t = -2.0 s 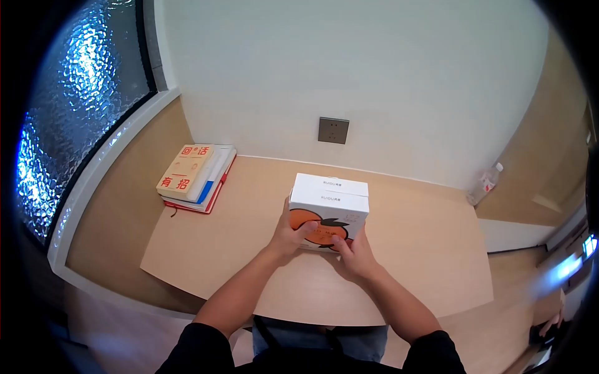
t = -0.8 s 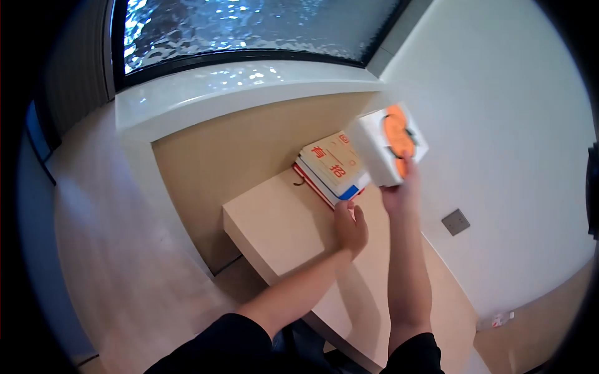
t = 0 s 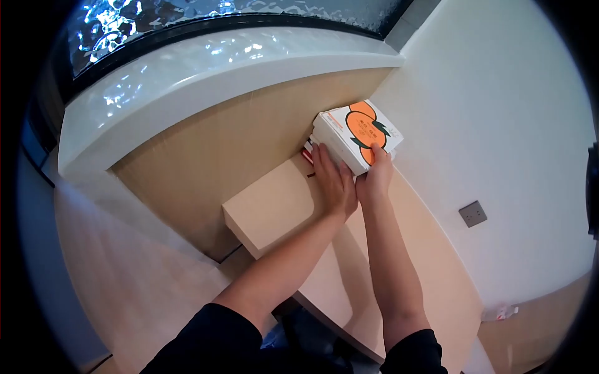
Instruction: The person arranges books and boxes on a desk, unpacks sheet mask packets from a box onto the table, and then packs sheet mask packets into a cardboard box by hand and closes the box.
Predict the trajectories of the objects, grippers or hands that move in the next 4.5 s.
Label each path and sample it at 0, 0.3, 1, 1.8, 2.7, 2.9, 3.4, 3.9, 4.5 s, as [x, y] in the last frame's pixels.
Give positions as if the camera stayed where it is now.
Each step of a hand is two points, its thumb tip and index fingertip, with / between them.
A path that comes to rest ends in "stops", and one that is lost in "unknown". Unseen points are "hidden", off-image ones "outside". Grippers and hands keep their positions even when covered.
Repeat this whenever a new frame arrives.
left hand: [345, 160]/[320, 145] [352, 165]/[325, 139] [357, 165]/[330, 139] [352, 173]/[320, 150] [358, 178]/[319, 150] [359, 177]/[322, 150] [362, 176]/[320, 153] [358, 172]/[320, 153] [358, 173]/[324, 152]
right hand: [376, 144]/[376, 139] [377, 141]/[379, 136] [376, 136]/[388, 142] [352, 191]/[363, 174] [375, 224]/[388, 205] [377, 210]/[392, 190] [368, 171]/[375, 160] [362, 177]/[367, 163] [377, 165]/[385, 153]

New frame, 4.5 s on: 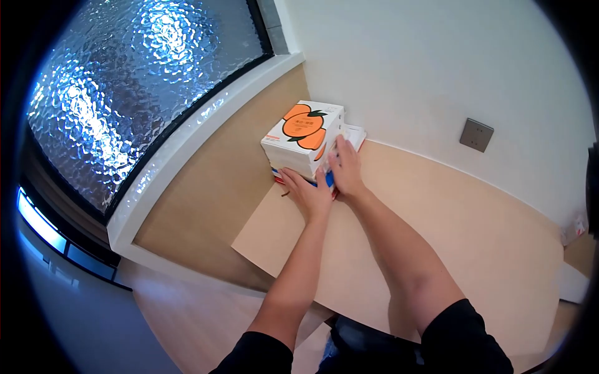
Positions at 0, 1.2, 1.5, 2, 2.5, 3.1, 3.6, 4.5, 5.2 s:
left hand: [319, 168]/[282, 169] [334, 185]/[319, 170] [384, 216]/[387, 212] [374, 197]/[375, 195] [374, 193]/[374, 192] [375, 196]/[375, 194] [375, 195]/[375, 194] [326, 175]/[322, 172] [279, 165]/[271, 172]
right hand: [331, 152]/[340, 136] [398, 191]/[380, 178] unknown

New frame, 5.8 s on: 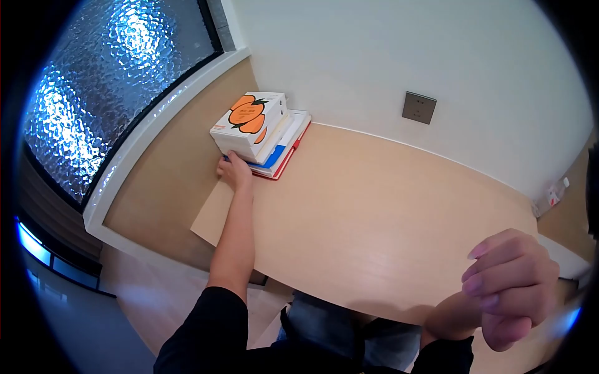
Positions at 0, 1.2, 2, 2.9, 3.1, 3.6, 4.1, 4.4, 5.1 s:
white box with orange fruit print: [248, 117] [248, 117] [282, 128] [305, 135] [321, 129] [329, 130] [482, 193] stops
white box with orange fruit print: [242, 146] [242, 146] [294, 157] [305, 162] [318, 160] [311, 177] [437, 169] stops
red notebook: [272, 177] [272, 177] [307, 186] [301, 219] [326, 213] [287, 211] [311, 153] [316, 142] [273, 135]
white book with blue icons: hidden hidden [309, 180] hidden hidden [286, 201] [309, 168] [321, 166] [308, 150]
blue and white Python book: [274, 156] [274, 156] [320, 165] [321, 181] [332, 178] [302, 198] [319, 164] [327, 158] [317, 167]
plain white book: hidden hidden hidden hidden hidden hidden [318, 124] [337, 126] [336, 146]
yellow book: hidden hidden [301, 172] hidden hidden [297, 192] [346, 143] [366, 152] [359, 161]
tan book with red Chinese characters: [256, 157] [256, 157] [296, 166] [305, 179] [317, 174] [296, 183] [368, 151] [402, 152] [402, 152]
left hand: [229, 150]/[222, 158] [224, 151]/[225, 161] [245, 173]/[263, 172] [289, 143]/[311, 144] [317, 141]/[331, 144] [268, 133]/[287, 137] [315, 119]/[304, 117] [328, 123]/[316, 105] [268, 136]/[268, 118]
right hand: [510, 345]/[487, 305] [547, 304]/[519, 281] [363, 167]/[360, 160] [324, 191]/[331, 172] [331, 194]/[341, 176] [313, 216]/[347, 199] [335, 212]/[376, 200] [342, 204]/[387, 202] [306, 198]/[322, 172]

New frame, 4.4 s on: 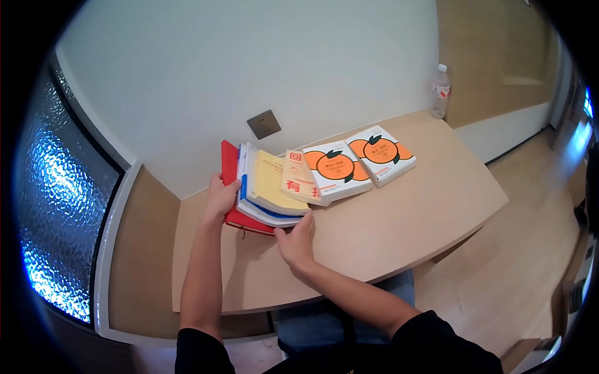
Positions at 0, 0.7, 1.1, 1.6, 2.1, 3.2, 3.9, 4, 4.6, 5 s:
white box with orange fruit print: [337, 169] [337, 169] [337, 169] [337, 169] [337, 169] [337, 169] [337, 169] [337, 169] [334, 151] [300, 165]
red notebook: [236, 199] [220, 205] [175, 221] stops
white book with blue icons: [252, 211] [238, 206] [240, 201] [242, 199] [224, 209] [199, 214] stops
blue and white Python book: [253, 204] [254, 212] [254, 208] [248, 203] [251, 209] [226, 199] stops
plain white book: [250, 178] [260, 190] [264, 190] [260, 182] [264, 191] [253, 200] [260, 189] stops
yellow book: [272, 185] [271, 194] [273, 189] [275, 191] [283, 190] [289, 189] [289, 189] [289, 189] [281, 169] [251, 169]
left hand: [240, 181]/[227, 173] [209, 211]/[203, 198] [244, 220]/[234, 213] [237, 213]/[232, 213] [201, 223]/[197, 224] [213, 214]/[210, 208] [260, 220]/[253, 208] [280, 229]/[275, 214] [301, 199]/[296, 189] [267, 193]/[284, 190]
right hand: [278, 227]/[309, 207] [255, 237]/[254, 214] [265, 226]/[265, 215] [246, 227]/[240, 206] [260, 235]/[253, 219] [247, 229]/[248, 219] [396, 149]/[414, 144] [375, 153]/[394, 144] [340, 179]/[336, 159] [313, 200]/[303, 182]

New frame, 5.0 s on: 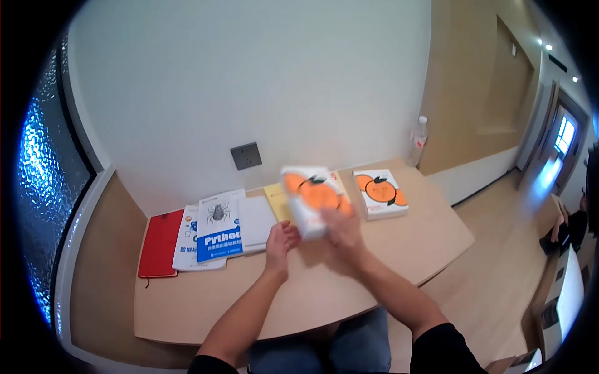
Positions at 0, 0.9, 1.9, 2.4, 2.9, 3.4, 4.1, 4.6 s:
white box with orange fruit print: [381, 193] [380, 196] [292, 229] [305, 236] [301, 242] [272, 231] [442, 232] [376, 227]
white box with orange fruit print: [317, 199] [311, 240] [268, 233] [281, 236] [265, 208] [313, 248] [423, 233] [440, 201]
left hand: [278, 225]/[289, 223] [300, 270]/[297, 263] [292, 260]/[288, 246] [302, 275]/[275, 237] [292, 259]/[273, 236] [272, 256]/[258, 243] [279, 241]/[267, 223] [263, 239]/[262, 228]
right hand: [326, 232]/[323, 215] [382, 207]/[410, 205] [317, 242]/[321, 232] [313, 247]/[318, 225] [325, 244]/[332, 228] [286, 263]/[285, 253] [435, 268]/[425, 253] [406, 253]/[421, 232]

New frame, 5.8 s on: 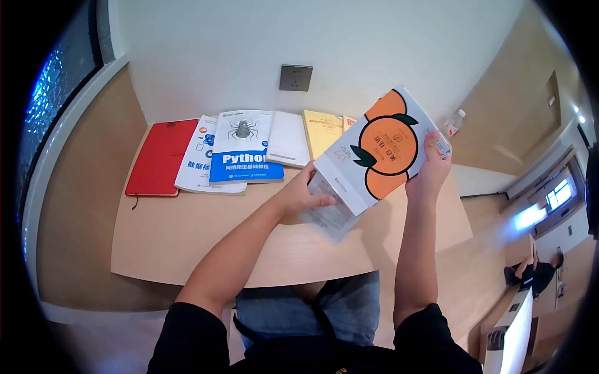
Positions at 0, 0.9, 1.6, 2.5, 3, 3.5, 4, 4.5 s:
white box with orange fruit print: [387, 148] [395, 139] [398, 157] [435, 187] stops
white box with orange fruit print: [351, 203] [381, 188] [331, 145] [357, 155] [376, 150] [444, 172] [439, 226] [426, 223]
left hand: [334, 200]/[326, 164] [337, 202]/[327, 165] [311, 164]/[308, 153] [323, 182]/[322, 164] [311, 165]/[314, 172] [321, 178]/[317, 170] [356, 218]/[366, 206] [421, 222]/[415, 211]
right hand: [434, 129]/[430, 130] [444, 139]/[436, 142] [444, 165]/[433, 155] [388, 165]/[388, 157] [418, 156]/[415, 150] [473, 199]/[470, 187] [450, 254]/[447, 242] [410, 259]/[412, 249]

